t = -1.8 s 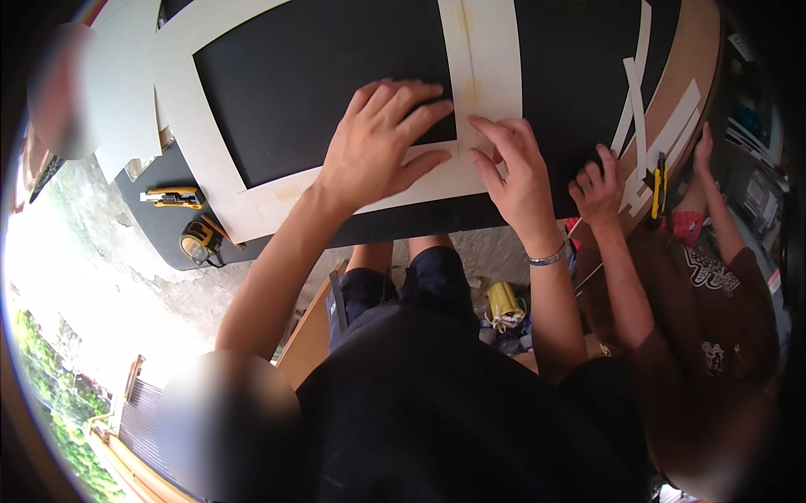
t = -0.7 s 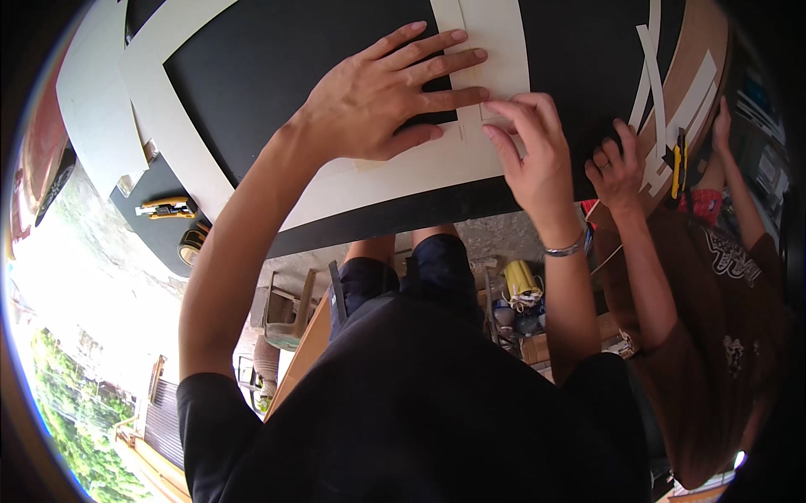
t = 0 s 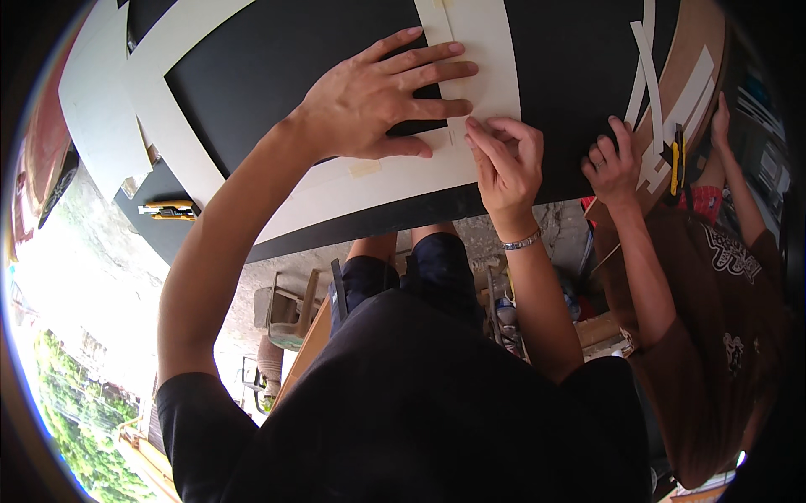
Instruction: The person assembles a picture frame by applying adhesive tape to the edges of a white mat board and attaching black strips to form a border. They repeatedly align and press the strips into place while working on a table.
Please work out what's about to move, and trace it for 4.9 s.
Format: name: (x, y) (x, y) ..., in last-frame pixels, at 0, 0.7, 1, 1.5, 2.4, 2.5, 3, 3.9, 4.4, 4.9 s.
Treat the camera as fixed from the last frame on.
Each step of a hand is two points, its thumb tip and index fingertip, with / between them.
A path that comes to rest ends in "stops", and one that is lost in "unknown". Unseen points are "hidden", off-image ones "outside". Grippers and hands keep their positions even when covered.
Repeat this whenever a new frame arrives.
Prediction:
long white-backed border strip: (442, 55) (444, 57) (445, 57) (438, 29) stops
small piece of masking tape: hidden hidden hidden outside (541, 92) (504, 132) (446, 149) (440, 141) (436, 140) (443, 140)
left hand: (427, 147)/(468, 113) (428, 150)/(456, 121) (432, 141)/(458, 119) (431, 144)/(454, 122) (422, 143)/(454, 120) (419, 144)/(454, 120) (427, 145)/(459, 119) stops
right hand: (471, 139)/(467, 122) (465, 153)/(451, 130) (461, 160)/(447, 139) outside (527, 96)/(532, 83) (495, 139)/(503, 126) (464, 141)/(454, 146) (465, 131)/(455, 143) (452, 135)/(451, 155) (466, 135)/(461, 150)

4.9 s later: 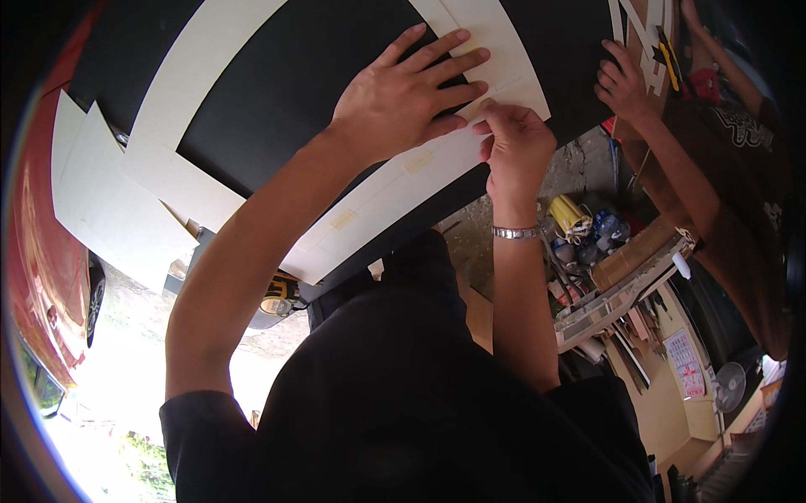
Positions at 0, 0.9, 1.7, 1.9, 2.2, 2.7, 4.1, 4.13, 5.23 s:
left hand: (463, 122)/(480, 88) (462, 120)/(483, 90) (462, 124)/(479, 87) (461, 125)/(481, 79) (459, 123)/(478, 75) (456, 125)/(468, 111) (494, 193)/(476, 141) (496, 189)/(477, 137) (491, 164)/(473, 127)
right hand: (489, 100)/(490, 116) (490, 100)/(502, 98) (465, 115)/(490, 126) (482, 100)/(504, 115) (490, 86)/(499, 108) (486, 100)/(501, 100) (464, 34)/(478, 30) (464, 36)/(478, 33) outside

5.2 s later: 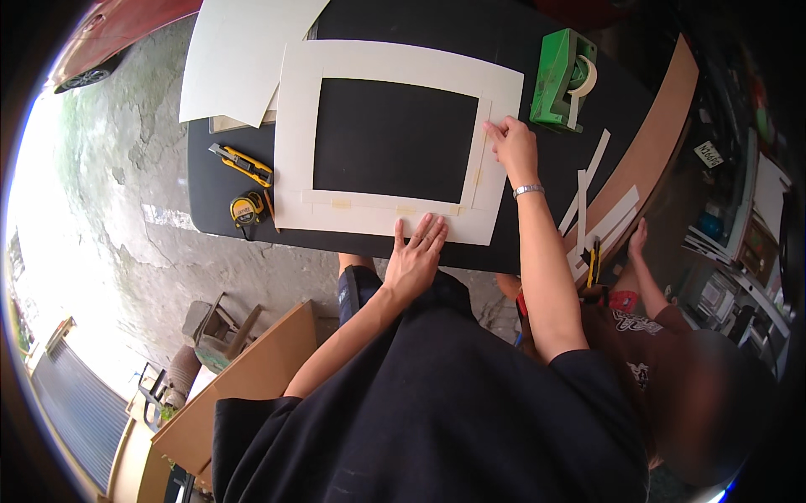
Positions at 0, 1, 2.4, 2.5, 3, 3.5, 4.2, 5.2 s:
white mat board frame: (394, 140) (394, 140) (390, 138) (394, 146) (384, 119) (398, 168) (513, 254) (402, 174)
small piece of masking tape: (460, 209) hidden (454, 217) (455, 229) hidden hidden hidden hidden
left hand: (437, 254)/(444, 226) (395, 243)/(383, 209) (331, 182)/(291, 158) (366, 216)/(333, 176) (168, 251)/(168, 244) (100, 215)/(125, 186) (337, 237)/(356, 232) (310, 298)/(332, 287)
right hand: (485, 125)/(499, 140) (436, 225)/(440, 206) (497, 178)/(494, 189) (506, 192)/(499, 198) (750, 187)/(704, 134) (623, 285)/(614, 259) (676, 357)/(686, 343) outside

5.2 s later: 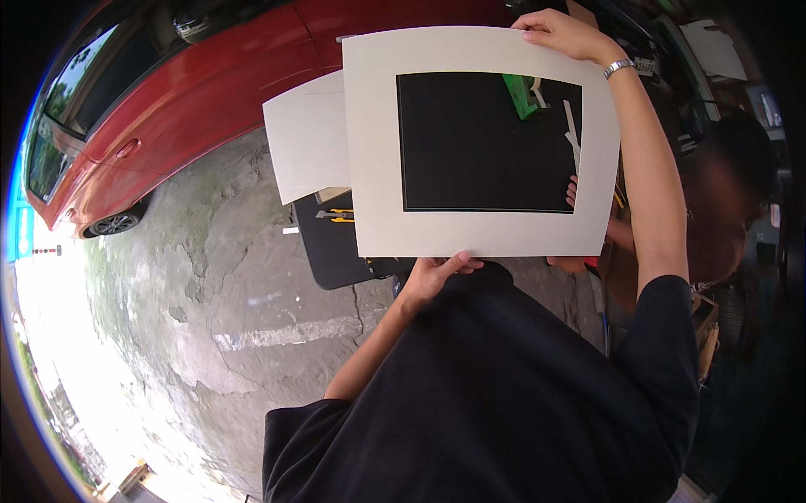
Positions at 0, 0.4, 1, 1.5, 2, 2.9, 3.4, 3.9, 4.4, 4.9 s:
white mat board frame: (491, 143) (497, 141) (506, 134) (497, 135) (485, 132) (471, 113) (467, 125) (455, 146) (453, 167) (502, 111)
left hand: (465, 252)/(473, 245) (446, 221)/(458, 225) (461, 203)/(468, 201) (450, 201)/(457, 194) (420, 170)/(426, 161) (382, 150)/(391, 142) (361, 123)/(367, 114) (361, 205)/(357, 186) (368, 240)/(359, 225) (532, 191)/(545, 161)
right hand: (522, 36)/(514, 35) (546, 52)/(539, 52) (561, 59)/(554, 56) (563, 60)/(558, 60) (585, 102)/(581, 105) (584, 104)/(577, 104) (544, 138)/(534, 122) (516, 123)/(498, 115) (494, 105)/(482, 104) (583, 79)/(536, 76)

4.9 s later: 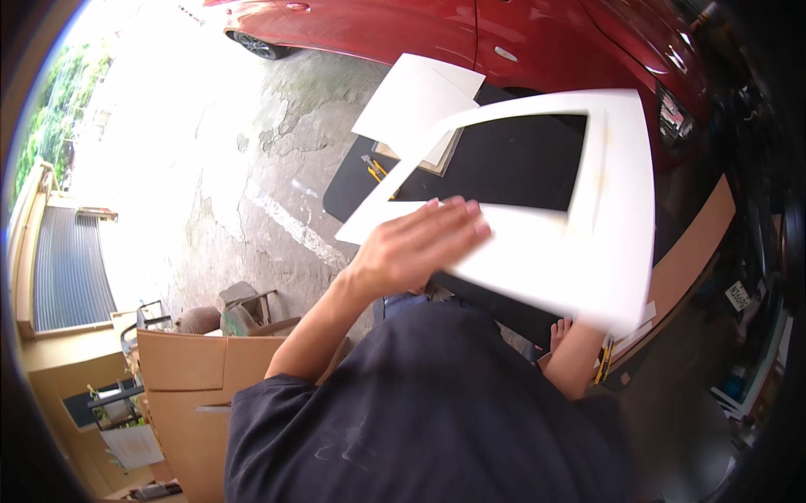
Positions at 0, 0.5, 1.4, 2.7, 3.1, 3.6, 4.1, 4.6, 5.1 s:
white mat board frame: (501, 163) (534, 186) (494, 268) stops
long white-backed border strip: (589, 170) (463, 185) (516, 241) stops
small piece of masking tape: (565, 219) (516, 212) (472, 206) (478, 211) stops
left hand: (455, 240)/(484, 224) (415, 163)/(405, 137) (524, 220)/(533, 211) (514, 265)/(525, 244) (514, 264)/(531, 249) stops
right hand: (652, 229)/(608, 188) (579, 293)/(593, 274) (552, 323)/(560, 325) (553, 277)/(560, 269) (551, 269)/(557, 272) (551, 268)/(557, 271) (545, 257)/(548, 259) stops

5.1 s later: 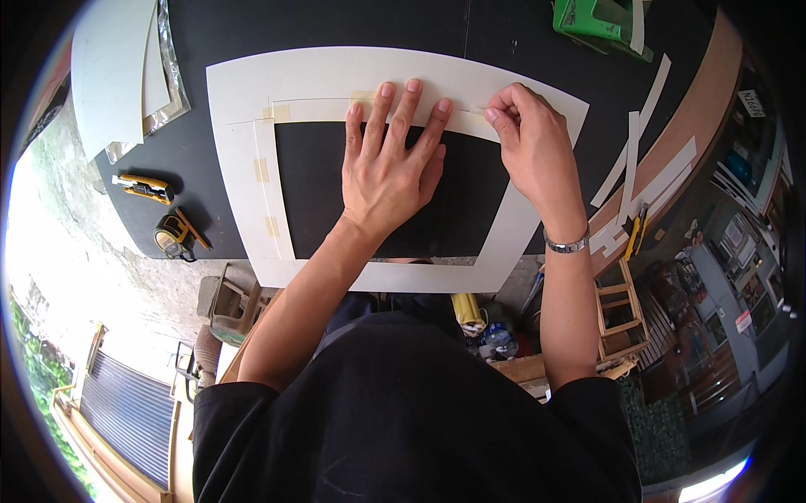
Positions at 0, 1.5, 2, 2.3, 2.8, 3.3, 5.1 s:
white mat board frame: (389, 192) (389, 192) (389, 192) (389, 192) (389, 192) (411, 203) outside
long white-backed border strip: (407, 113) (407, 112) (407, 110) (409, 105) (409, 105) (434, 107) hidden
small piece of masking tape: (281, 113) (281, 113) (281, 113) (281, 113) (281, 113) (299, 110) hidden
right hand: (492, 110)/(498, 113) (495, 106)/(496, 99) (485, 105)/(479, 96) (483, 100)/(481, 93) (519, 211)/(547, 196) (557, 196)/(549, 204) (583, 483)/(608, 462)

